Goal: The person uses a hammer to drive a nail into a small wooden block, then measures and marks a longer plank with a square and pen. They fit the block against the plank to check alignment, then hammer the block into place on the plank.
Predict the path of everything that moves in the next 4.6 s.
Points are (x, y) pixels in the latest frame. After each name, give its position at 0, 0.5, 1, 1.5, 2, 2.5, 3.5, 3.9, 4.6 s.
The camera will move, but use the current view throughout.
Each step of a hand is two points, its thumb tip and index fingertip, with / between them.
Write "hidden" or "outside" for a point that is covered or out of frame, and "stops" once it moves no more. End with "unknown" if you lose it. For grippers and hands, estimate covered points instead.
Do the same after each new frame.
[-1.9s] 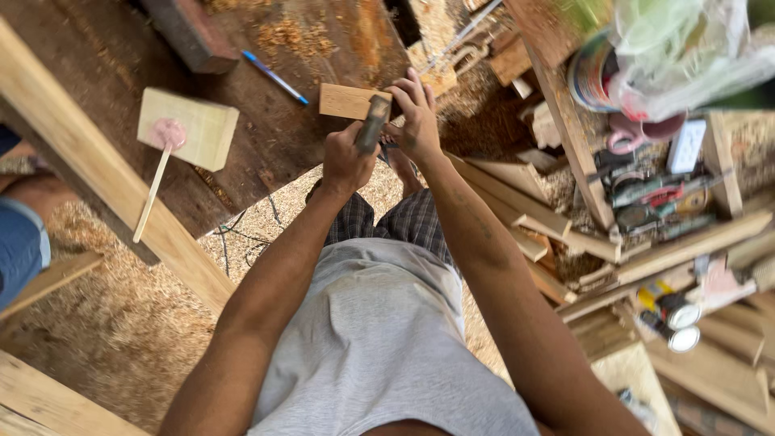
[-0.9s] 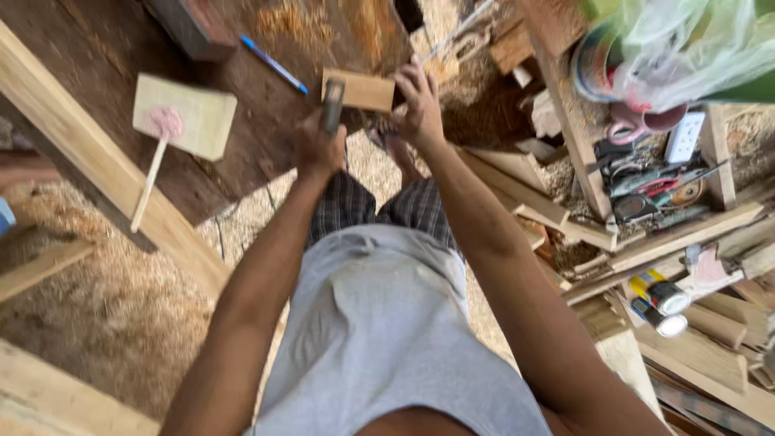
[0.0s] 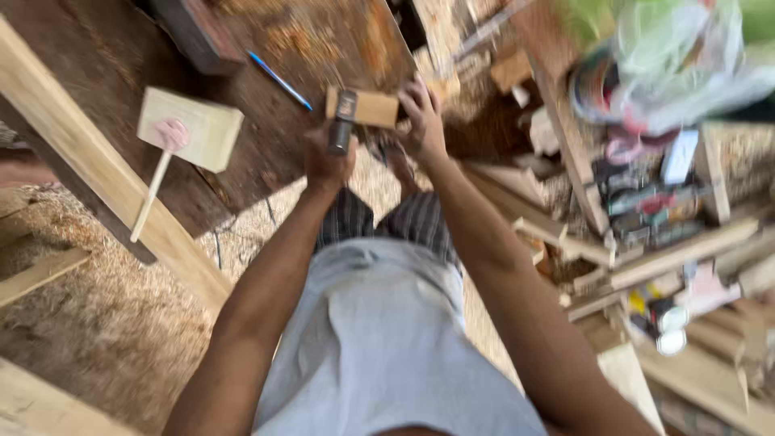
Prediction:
claw hammer: (341, 125) (356, 119) (356, 103) (391, 102) (393, 116) (377, 108) (369, 89) (339, 79) (326, 73)
small wooden block: (364, 107) (356, 94) (376, 93) (364, 96) (365, 96) (362, 87) (379, 67) (375, 64) (374, 76)
left hand: (350, 117)/(348, 95) (371, 116)/(368, 109) (362, 103)/(362, 96) (397, 98)/(394, 95) (406, 102)/(398, 98) (388, 110)/(391, 96) (370, 118)/(366, 109) (355, 100)/(353, 93) (350, 83)/(346, 94)
right hand: (388, 123)/(400, 86) (390, 118)/(398, 80) (389, 114)/(403, 76) (397, 111)/(406, 75) (395, 105)/(402, 79) (391, 108)/(404, 73) (395, 104)/(412, 65) (396, 108)/(412, 70) (401, 104)/(417, 66)

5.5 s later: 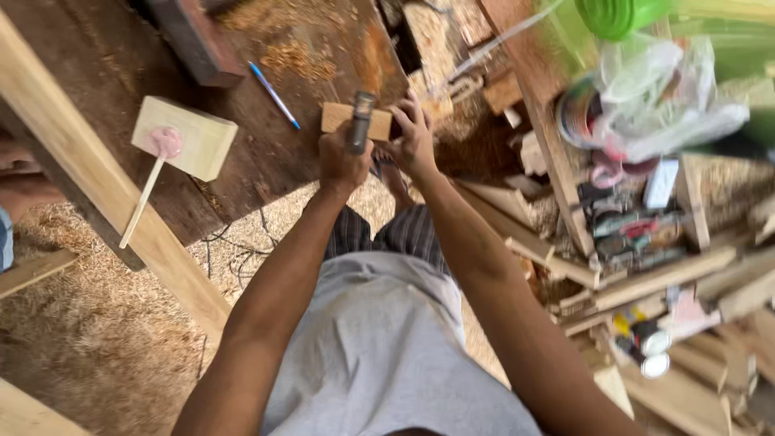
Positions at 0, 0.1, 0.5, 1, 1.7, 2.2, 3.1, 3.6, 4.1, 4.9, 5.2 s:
claw hammer: (360, 126) (367, 89) (351, 133) (346, 126) (331, 103) (342, 168) stops
small wooden block: (352, 121) (350, 87) (352, 105) (356, 99) (388, 194) (303, 273) (226, 308) (216, 299) (205, 286) stops
small pale board with pink putty: (184, 138) (184, 138) (184, 138) (184, 138) (184, 138) (184, 138) (184, 138) (184, 138) (184, 138) (264, 168) (234, 159)
thin wooden stick: (143, 200) (143, 200) (143, 200) (143, 200) (143, 200) (143, 200) (143, 200) (143, 200) (143, 200) (143, 200) (198, 208)
left hand: (368, 108)/(365, 98) (372, 122)/(368, 115) (362, 131)/(362, 113) (355, 133)/(354, 127) (319, 128)/(319, 131) (306, 293)/(285, 274) (253, 319)/(232, 319) (254, 307)/(225, 307) (265, 305)/(235, 313) (210, 275)/(188, 274) (215, 206)/(191, 191)
right hand: (375, 130)/(389, 98) (378, 127)/(390, 96) (375, 127)/(392, 91) (377, 129)/(392, 94) (402, 207)/(413, 190) (307, 244)/(313, 233) (241, 304)/(230, 282) (225, 283)/(196, 276) (178, 219)/(175, 196) (243, 216)/(208, 184) (233, 209)/(187, 157)

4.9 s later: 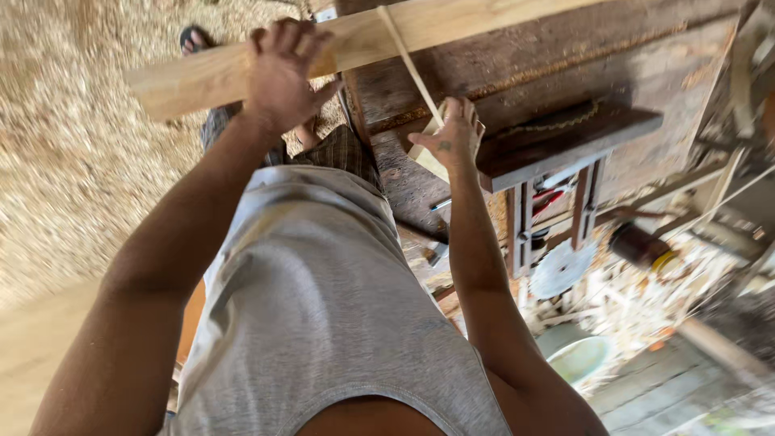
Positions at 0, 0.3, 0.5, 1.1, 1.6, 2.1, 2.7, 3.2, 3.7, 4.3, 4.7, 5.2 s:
small wooden block: (317, 55) (317, 55) (317, 55) (317, 55) (317, 55) (317, 55) (224, 8) (233, 10) (231, 10) (236, 3) stops
small pale board with pink putty: (438, 148) (456, 123) (459, 114) (487, 139) (491, 135) (434, 180) stops
thin wooden stick: (409, 65) (415, 78) (412, 64) (454, 90) (452, 91) (400, 123) stops
left hand: (340, 86)/(330, 33) (399, 71)/(426, 52) (407, 58)/(409, 53) (457, 94)/(461, 91) (460, 93)/(466, 91) (376, 63)/(382, 32) (180, 60)/(149, 28) (184, 54)/outside (193, 51)/outside (197, 40)/outside (198, 45)/outside (202, 45)/outside
right hand: (412, 139)/(445, 102) (423, 132)/(497, 129) (426, 137)/(492, 147) (462, 137)/(504, 170) (467, 131)/(507, 166) (421, 119)/(478, 125) (252, 35)/outside (260, 33)/outside (253, 31)/outside (255, 25)/outside (257, 30)/outside (254, 29)/outside

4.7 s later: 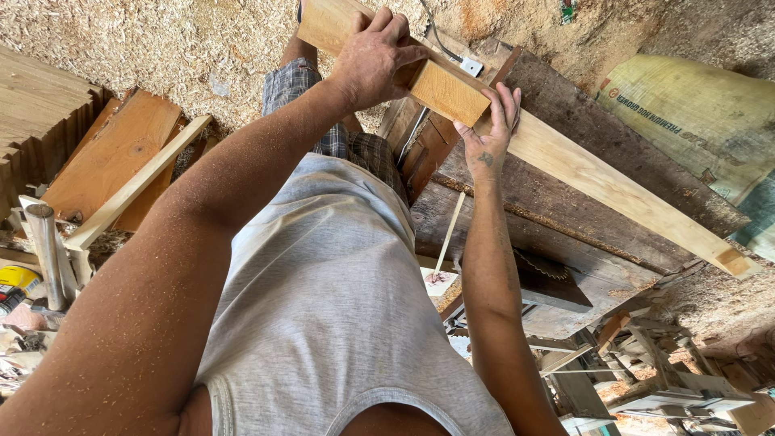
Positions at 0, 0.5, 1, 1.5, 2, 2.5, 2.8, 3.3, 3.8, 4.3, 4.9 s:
small wooden block: (449, 94) (451, 96) (448, 88) (442, 89) (442, 97) (441, 97) (444, 92) (451, 81) (450, 68) (447, 74) (445, 78)
left hand: (406, 96)/(424, 48) (408, 99)/(426, 51) (374, 76)/(390, 26) (407, 97)/(407, 61) (415, 91)/(410, 72) (414, 95)/(410, 68) (406, 107)/(408, 58) (375, 76)/(367, 48) (424, 80)/(405, 64) (426, 74)/(416, 70) (427, 78)/(414, 66)
right hand: (450, 124)/(481, 93) (451, 124)/(483, 93) (453, 121)/(491, 84) (457, 109)/(487, 75) (459, 109)/(486, 78) (456, 113)/(485, 79) (455, 112)/(485, 80) (458, 112)/(488, 79) (458, 115)/(489, 83) (457, 119)/(486, 85) (455, 119)/(483, 87)

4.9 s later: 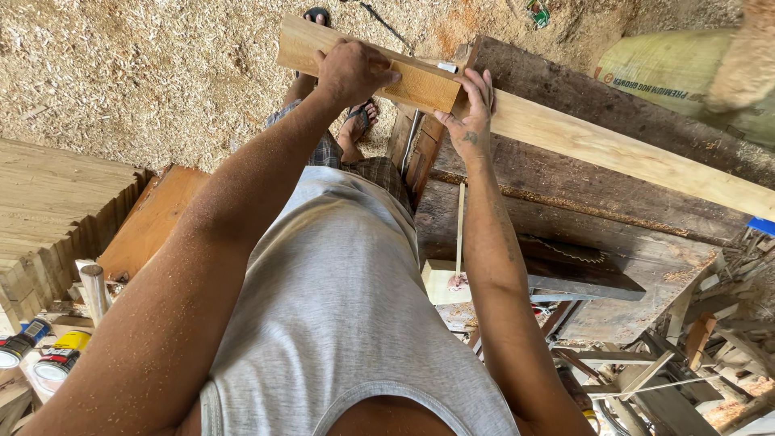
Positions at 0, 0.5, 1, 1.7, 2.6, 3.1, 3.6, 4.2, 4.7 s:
small wooden block: (424, 88) (434, 85) (431, 100) (427, 114) (407, 86) stops
blue ballpoint pen: hidden hidden hidden hidden hidden hidden hidden (487, 307) (469, 286)
left hand: (398, 77)/(385, 69) (391, 99)/(388, 58) (397, 92)/(381, 73) (399, 86)/(385, 74) (334, 28)/(331, 33) (441, 120)/(437, 121) (460, 280)/(458, 274) (454, 285)/(455, 278) (455, 272)/(456, 267)
right hand: (433, 115)/(454, 80) (437, 108)/(462, 72) (432, 110)/(457, 76) (435, 113)/(463, 79) (509, 130)/(519, 123) (424, 227)/(420, 225) (355, 315)/(351, 313) (484, 312)/(478, 310) (489, 289)/(485, 287)

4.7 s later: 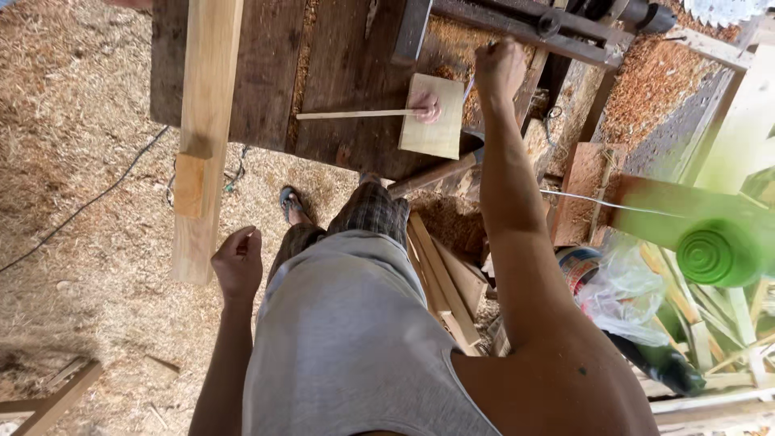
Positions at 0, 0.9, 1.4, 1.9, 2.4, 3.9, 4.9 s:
blue ballpoint pen: (469, 87) (226, 238) (212, 383) (117, 363) (151, 297) (184, 252) (184, 251)
metal try square: hidden hidden hidden hidden (227, 298) (254, 239) (252, 237)
left hand: (255, 228)/(252, 223) (236, 250)/(223, 229) (192, 383)/(190, 370) (111, 333)/(118, 324) (180, 284)/(183, 274) (212, 241)/(183, 226) (212, 240)/(184, 225)
right hand: (495, 36)/(492, 43) outside unknown

